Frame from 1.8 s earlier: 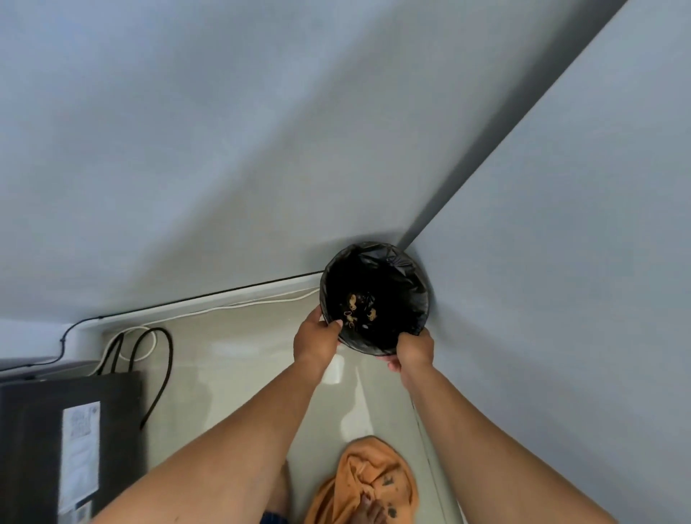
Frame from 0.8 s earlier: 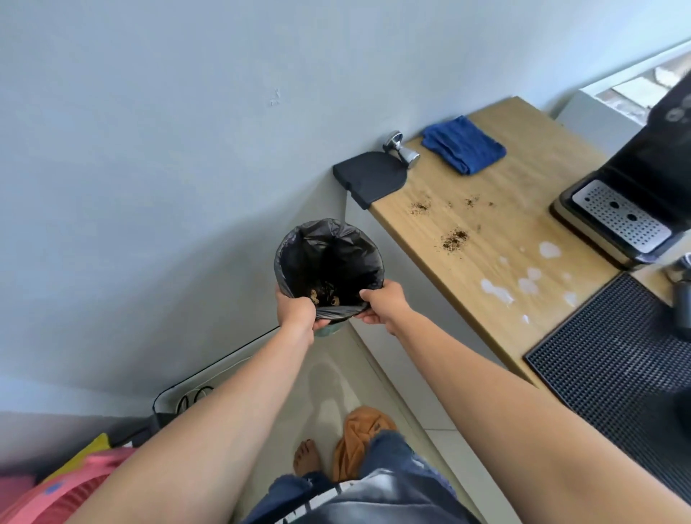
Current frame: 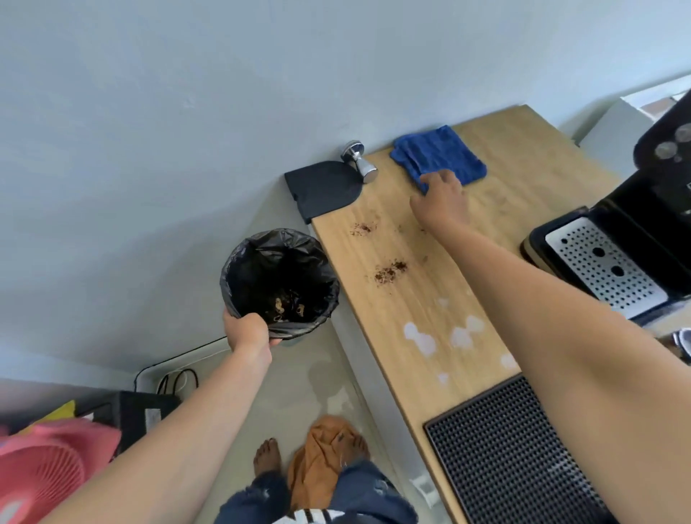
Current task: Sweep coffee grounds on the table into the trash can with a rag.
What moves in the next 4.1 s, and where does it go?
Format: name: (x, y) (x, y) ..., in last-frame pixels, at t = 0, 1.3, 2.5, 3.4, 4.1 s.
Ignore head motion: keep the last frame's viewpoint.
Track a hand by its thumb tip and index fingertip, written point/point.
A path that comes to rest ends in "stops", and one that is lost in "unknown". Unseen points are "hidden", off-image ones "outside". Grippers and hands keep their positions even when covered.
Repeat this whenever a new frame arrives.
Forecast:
small trash can with black liner: (280, 283) (275, 276) (283, 286) (294, 316) (294, 317)
blue rag: (437, 156) (432, 146) (336, 222) (359, 241) (438, 227)
left hand: (251, 327)/(240, 299) (256, 318)/(238, 292) (252, 323)/(244, 288) (258, 352)/(252, 314) (256, 355)/(252, 310)
right hand: (419, 194)/(427, 176) (429, 164)/(442, 161) (346, 252)/(343, 228) (364, 273)/(367, 247) (444, 255)/(445, 234)

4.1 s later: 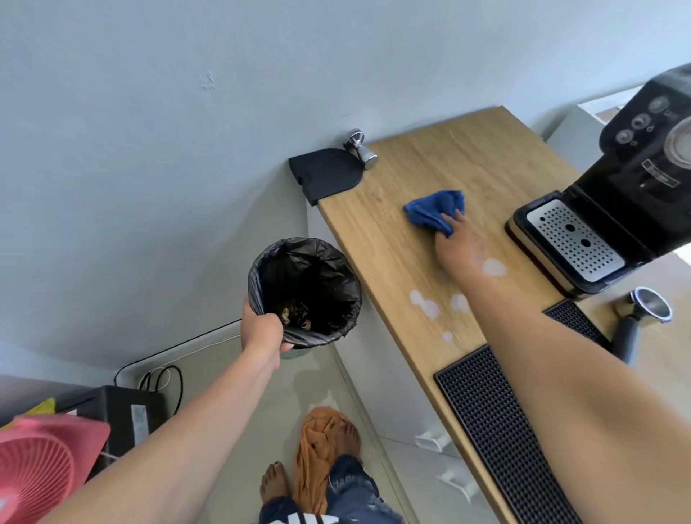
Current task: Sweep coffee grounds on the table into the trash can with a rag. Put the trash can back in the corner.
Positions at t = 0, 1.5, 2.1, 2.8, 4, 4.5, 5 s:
small trash can with black liner: (304, 292) (291, 268) (290, 263) (282, 254) (273, 266) (272, 279) (285, 302)
blue rag: (435, 210) (456, 192) (334, 199) (334, 215) (406, 211) stops
left hand: (270, 326)/(263, 286) (264, 300)/(254, 268) (264, 300)/(250, 266) (261, 285)/(244, 253) (236, 297)/(230, 264) (236, 303)/(230, 275) (260, 310)/(251, 303)
right hand: (442, 233)/(441, 215) (455, 211)/(457, 196) (350, 228)/(345, 204) (340, 238)/(341, 212) (304, 247)/(319, 226) (314, 287)/(315, 284) (314, 305)/(315, 299)

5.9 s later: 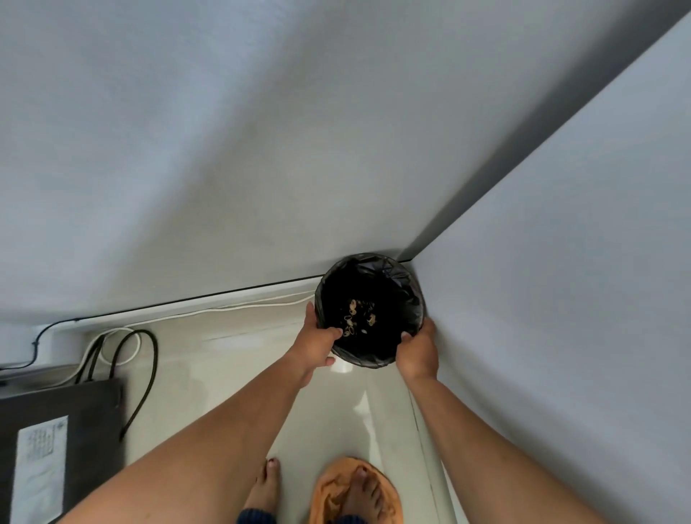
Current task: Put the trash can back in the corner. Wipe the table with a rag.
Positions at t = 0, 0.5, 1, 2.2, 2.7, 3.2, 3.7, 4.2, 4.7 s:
left hand: (338, 333)/(319, 300) (353, 360)/(375, 330) unknown
right hand: (408, 337)/(417, 321) (499, 374)/(484, 347) unknown

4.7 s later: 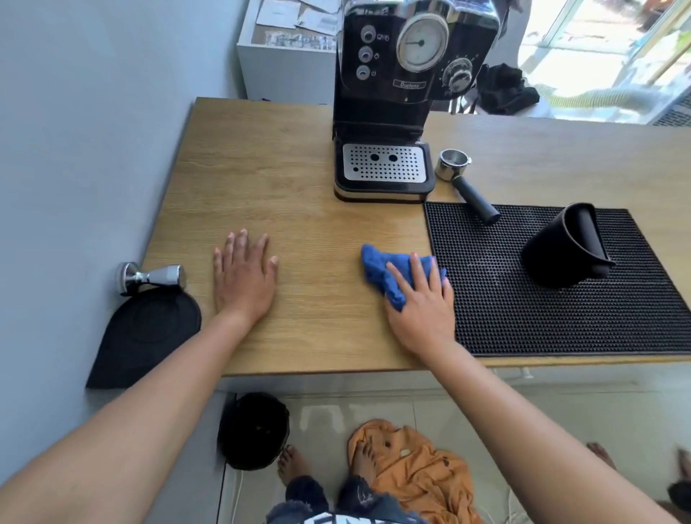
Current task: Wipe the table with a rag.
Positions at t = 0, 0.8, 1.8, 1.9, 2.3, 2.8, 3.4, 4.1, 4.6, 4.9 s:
blue rag: (395, 272) (345, 242) (354, 276) (378, 239) (293, 292) (259, 270) (250, 291) (275, 283) (256, 231) (273, 193)
left hand: (272, 255)/(260, 232) (260, 266)/(255, 241) (258, 266)/(253, 240) (259, 266)/(253, 239) (250, 287)/(246, 261) (173, 324)/(149, 302) (174, 325)/(148, 302) (229, 282)/(225, 259) stops
right hand: (387, 299)/(391, 267) (335, 263)/(347, 230) (366, 305)/(358, 270) (377, 265)/(382, 234) (308, 313)/(292, 278) (267, 288)/(259, 252) (264, 312)/(247, 273) (287, 301)/(271, 264) (261, 254)/(259, 220) (284, 214)/(279, 184)

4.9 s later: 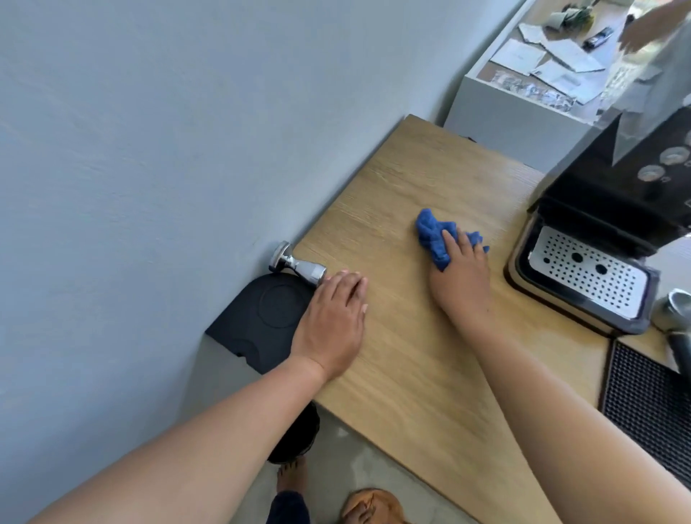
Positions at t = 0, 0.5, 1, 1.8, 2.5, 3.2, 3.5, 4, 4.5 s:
blue rag: (441, 239) (347, 232) (355, 195) (368, 304) (385, 402) (428, 332) (529, 335) (471, 395) (372, 398)
left hand: (361, 304)/(359, 280) (359, 303)/(358, 278) (363, 304)/(368, 283) (313, 323)/(320, 308) (382, 301)/(395, 285) (393, 298)/(403, 276) (395, 295)/(406, 271) (394, 288)/(407, 263) (365, 297)/(375, 274)
right hand: (439, 264)/(449, 231) (377, 251)/(343, 228) (369, 217)/(351, 191) (389, 335)/(366, 298) (401, 442)/(382, 392) (421, 364)/(429, 314) (516, 362)/(541, 325) (488, 445)/(473, 383) (390, 445)/(376, 387)

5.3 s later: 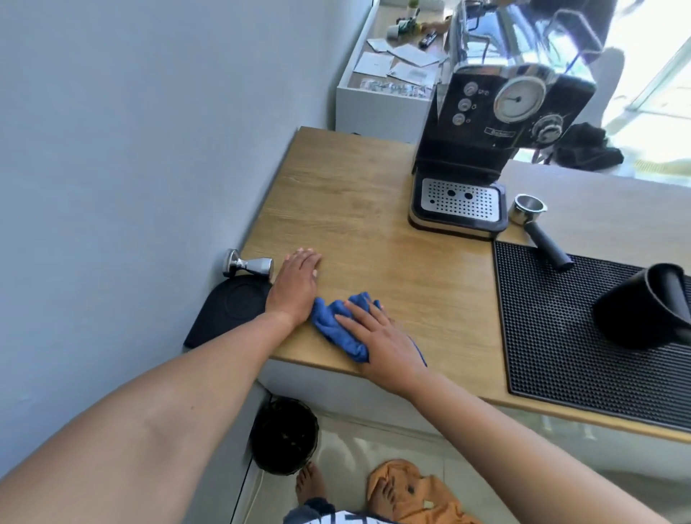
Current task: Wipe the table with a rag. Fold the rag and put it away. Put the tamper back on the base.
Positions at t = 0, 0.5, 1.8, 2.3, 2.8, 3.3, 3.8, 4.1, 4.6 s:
blue rag: (343, 322) (385, 333) (308, 212) (298, 224) (297, 218) (294, 222) (295, 208) stops
left hand: (312, 268)/(316, 252) (341, 248)/(372, 280) (276, 190)/(275, 180) (275, 184)/(274, 184) (268, 169)/(275, 165) (283, 198)/(285, 182) (256, 199)/(261, 192) (219, 285)/(222, 285) (238, 344)/(212, 348)
right hand: (358, 353)/(337, 312) (391, 308)/(376, 318) (330, 197)/(334, 197) (320, 192)/(322, 189) (322, 185)/(323, 186) (309, 197)/(310, 183) (292, 190)/(288, 180) (246, 266)/(250, 250) (252, 260)/(255, 263)

